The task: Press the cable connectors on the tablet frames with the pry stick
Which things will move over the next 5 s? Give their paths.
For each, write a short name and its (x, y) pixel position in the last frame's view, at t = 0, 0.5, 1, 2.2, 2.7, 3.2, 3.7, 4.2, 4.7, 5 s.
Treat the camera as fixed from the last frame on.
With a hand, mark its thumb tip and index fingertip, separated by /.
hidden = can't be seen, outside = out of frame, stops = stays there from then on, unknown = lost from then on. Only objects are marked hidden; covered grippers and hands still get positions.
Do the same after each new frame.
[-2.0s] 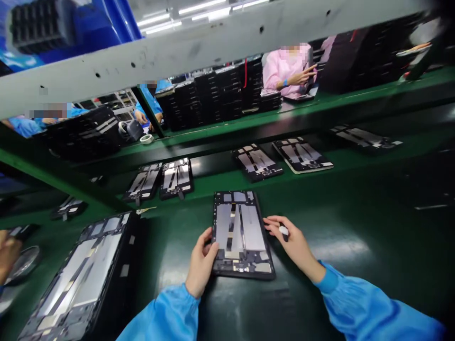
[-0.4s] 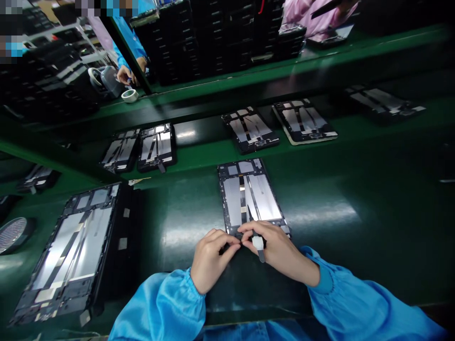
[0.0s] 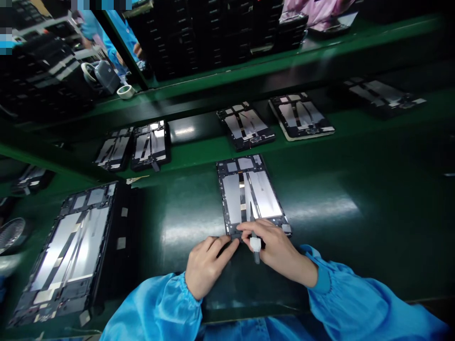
black pry stick with white tape: (256, 246) (279, 244) (282, 246) (280, 267) (271, 216) (253, 209) (266, 207) (273, 216) (274, 216) (291, 206)
left hand: (227, 250)/(238, 239) (228, 250)/(240, 238) (228, 250)/(240, 239) (246, 295)/(262, 294) (239, 272)/(249, 267) (229, 251)/(235, 244) (227, 252)/(238, 242) (226, 248)/(241, 240) (237, 249)/(247, 239) (231, 233)/(226, 214)
right hand: (251, 237)/(234, 230) (257, 236)/(244, 223) (263, 240)/(257, 241) (263, 274)/(267, 276) (252, 226)/(259, 228) (237, 221)/(244, 222) (248, 216)/(254, 220) (255, 221)/(261, 226) (256, 221)/(264, 227) (282, 198)/(285, 208)

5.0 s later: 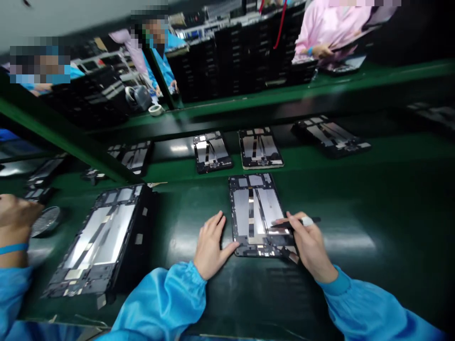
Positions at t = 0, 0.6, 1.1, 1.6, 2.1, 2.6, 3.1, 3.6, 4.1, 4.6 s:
black pry stick with white tape: (299, 223) (277, 220) (271, 218) (272, 215) (301, 203) (312, 237) (268, 259) stops
open tablet frame with cables: (260, 215) (169, 158) (164, 154) stops
open tablet frame with cables: (212, 151) (212, 151) (203, 148) (224, 173) (252, 206) (258, 213) stops
left hand: (238, 243)/(235, 224) (158, 167)/(156, 167) (184, 159)/(179, 160) unknown
right hand: (290, 214)/(293, 224) (272, 213)/(269, 221) (266, 214)/(264, 222) (267, 210)/(264, 217) (292, 195)/(285, 188) (294, 236)/(289, 222) (257, 249)/(246, 244) (256, 250)/(246, 247) (258, 251)/(242, 242) (261, 249)/(247, 237)

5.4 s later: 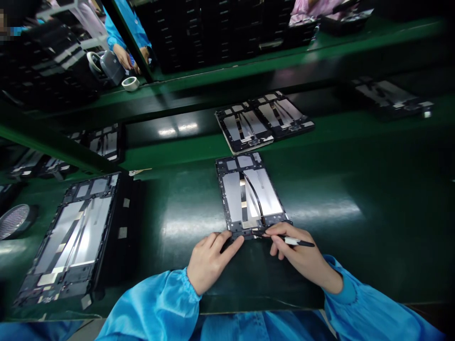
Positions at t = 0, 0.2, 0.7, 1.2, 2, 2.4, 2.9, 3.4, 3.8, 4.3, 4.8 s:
black pry stick with white tape: (290, 242) (299, 233) (284, 241) (279, 238) (255, 208) (255, 207) (274, 213) (273, 213) (294, 206) (291, 200) (285, 206)
open tablet frame with cables: (250, 195) (249, 196) (249, 196) (249, 196) (247, 195) (247, 194) (248, 195) (248, 194) (250, 195) (218, 194) (129, 134)
left hand: (226, 246)/(240, 237) (239, 259)/(249, 247) (251, 276)/(258, 263) (251, 277)/(259, 265) (231, 248)/(236, 242) (228, 250)/(240, 240) (228, 247)/(240, 240) (236, 246)/(246, 235) (233, 248)/(243, 239) (195, 207)/(189, 193) (133, 145)/(129, 148)
right hand: (273, 235)/(268, 237) (277, 228)/(272, 228) (268, 244)/(271, 247) (263, 242)/(267, 247) (239, 219)/(246, 219) (240, 218)/(248, 219) (256, 218)/(261, 224) (256, 219)/(262, 224) (274, 203)/(278, 211) (283, 197)/(277, 203) (276, 202)/(273, 206)

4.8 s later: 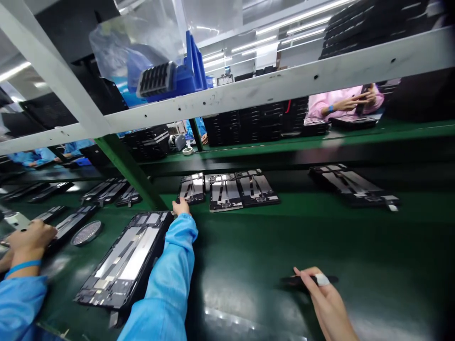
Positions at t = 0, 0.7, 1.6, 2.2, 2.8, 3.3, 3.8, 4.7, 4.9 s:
black pry stick with white tape: (313, 280) (301, 270) (323, 291) (329, 328) (280, 326) (290, 320) (310, 330) (323, 328) (304, 330)
open tablet frame with cables: (225, 191) (262, 189) (266, 256) (271, 256) stops
left hand: (185, 191)/(181, 192) (249, 194)/(244, 193) (239, 253)/(234, 242) (260, 315)/(261, 297) (250, 313)/(261, 304) (252, 315)/(265, 306) (252, 316)/(265, 307) (248, 315)/(264, 309) (247, 316)/(260, 309)
right hand: (300, 272)/(300, 279) (291, 263)/(293, 273) (306, 275)/(301, 258) (301, 310)/(293, 282) (284, 313)/(255, 293) (279, 304)/(262, 280) (288, 317)/(281, 315) (297, 314)/(290, 312) (283, 322)/(273, 315)

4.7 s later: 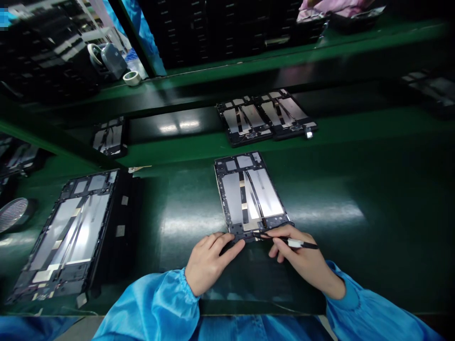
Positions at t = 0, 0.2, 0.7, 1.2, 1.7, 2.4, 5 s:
black pry stick with white tape: (293, 243) (279, 251) (281, 243) (282, 220) (255, 209) (276, 212) hidden
open tablet frame with cables: (250, 195) (251, 195) (250, 197) (250, 197) (248, 196) (247, 196) (111, 137)
left hand: (229, 250)/(243, 242) (228, 251)/(239, 242) (247, 275)/(258, 269) (241, 265)/(249, 257) (232, 251)/(238, 244) (229, 250)/(241, 242) unknown
right hand: (272, 238)/(266, 237) (261, 249)/(252, 246) (264, 249)/(268, 251) (261, 228)/(267, 234) (240, 221)/(246, 221) (257, 217)/(262, 223) unknown

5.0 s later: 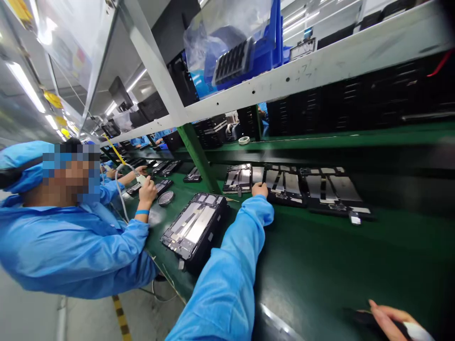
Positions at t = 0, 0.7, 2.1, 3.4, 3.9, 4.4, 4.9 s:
open tablet frame with cables: hidden (343, 290) (356, 281) stops

